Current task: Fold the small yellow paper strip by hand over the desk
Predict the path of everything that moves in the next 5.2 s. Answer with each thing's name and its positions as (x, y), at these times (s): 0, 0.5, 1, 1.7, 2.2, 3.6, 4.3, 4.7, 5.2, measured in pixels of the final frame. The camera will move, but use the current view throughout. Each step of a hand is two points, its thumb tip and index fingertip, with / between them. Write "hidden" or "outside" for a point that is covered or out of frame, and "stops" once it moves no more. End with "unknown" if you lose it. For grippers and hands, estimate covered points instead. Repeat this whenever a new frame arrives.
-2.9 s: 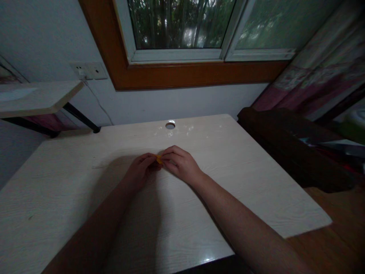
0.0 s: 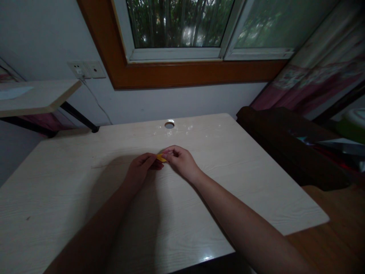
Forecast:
left hand: (156, 155)/(160, 159) (157, 157)/(156, 159) (159, 159)/(158, 163) (161, 160)/(160, 165) (163, 162)/(160, 166) (163, 162)/(163, 167) (163, 163)/(164, 169) (161, 160)/(161, 166) (162, 160)/(161, 166)
right hand: (163, 155)/(163, 154) (161, 159)/(161, 152) (164, 156)/(164, 149) (162, 158)/(163, 148) (164, 154)/(167, 148) (164, 155)/(165, 145) (167, 151)/(168, 144) (163, 155)/(165, 145) (166, 153)/(165, 145)

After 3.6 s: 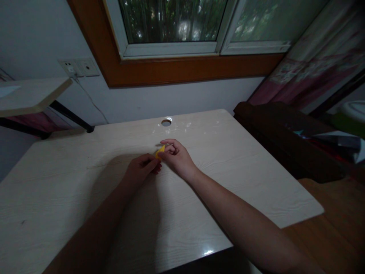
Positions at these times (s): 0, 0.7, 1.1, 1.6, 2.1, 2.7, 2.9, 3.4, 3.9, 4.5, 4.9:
left hand: (159, 160)/(159, 165) (160, 161)/(160, 167) (158, 159)/(158, 164) (158, 159)/(158, 165) (160, 160)/(159, 167) (158, 159)/(157, 164) (156, 159)/(156, 164) (155, 159)/(156, 163) (157, 158)/(157, 161) (155, 157)/(154, 161) (155, 157)/(154, 157)
right hand: (160, 153)/(161, 143) (163, 149)/(164, 141) (159, 153)/(161, 143) (162, 151)/(161, 143) (158, 156)/(160, 144) (161, 150)/(165, 141) (162, 149)/(166, 141) (165, 146)/(169, 139) (161, 151)/(162, 142) stops

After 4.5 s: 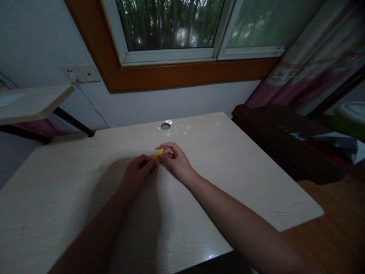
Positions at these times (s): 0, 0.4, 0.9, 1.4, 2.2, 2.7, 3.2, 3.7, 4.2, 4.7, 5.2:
left hand: (155, 161)/(154, 165) (155, 161)/(154, 161) (148, 159)/(148, 157) (148, 158)/(148, 155) (152, 161)/(155, 166) (155, 162)/(155, 169) (157, 164)/(157, 170) (156, 163)/(157, 168) (154, 164)/(156, 169) (156, 163)/(157, 170) (157, 163)/(158, 169)
right hand: (159, 156)/(161, 146) (160, 156)/(160, 148) (159, 158)/(158, 146) (159, 159)/(157, 156) (158, 160)/(154, 159) (159, 159)/(156, 160) (161, 158)/(157, 159) (160, 159)/(156, 159) (158, 161)/(156, 157) (161, 159)/(158, 160) (160, 159)/(158, 160)

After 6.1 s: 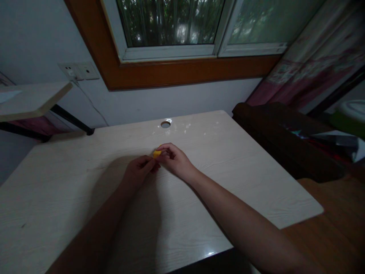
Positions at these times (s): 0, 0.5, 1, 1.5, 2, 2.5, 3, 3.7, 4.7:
right hand: (157, 159)/(157, 151) (158, 158)/(158, 150) (158, 158)/(158, 150) (159, 155)/(159, 150) (158, 158)/(160, 154) (158, 157)/(160, 153) (162, 151)/(161, 146) (158, 158)/(163, 148) (159, 156)/(164, 147)

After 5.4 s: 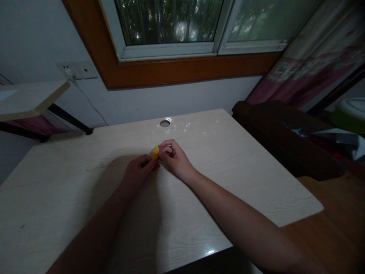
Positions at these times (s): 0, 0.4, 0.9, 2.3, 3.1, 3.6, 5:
left hand: (157, 160)/(156, 166) (157, 159)/(158, 165) (158, 160)/(159, 167) (159, 161)/(158, 168) (158, 159)/(159, 166) (153, 159)/(154, 163) (152, 157)/(152, 160)

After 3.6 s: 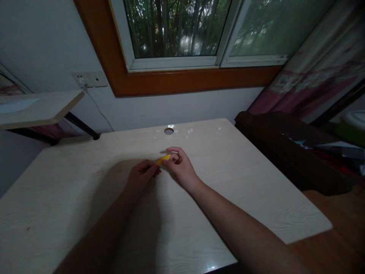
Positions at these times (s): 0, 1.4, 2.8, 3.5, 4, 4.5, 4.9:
small yellow folded paper: (164, 159) (161, 159) (161, 163) (162, 161) (158, 170) (158, 174) (155, 167)
left hand: (157, 166)/(158, 170) (157, 165)/(157, 168) (152, 162)/(153, 167) (161, 171)/(160, 175) (154, 164)/(154, 169) (155, 166)/(155, 169) (151, 162)/(151, 164)
right hand: (164, 161)/(167, 150) (167, 157)/(167, 152) (160, 167)/(160, 160) (164, 160)/(167, 151) (159, 167)/(167, 165) (157, 170)/(163, 169) (160, 166)/(160, 165)

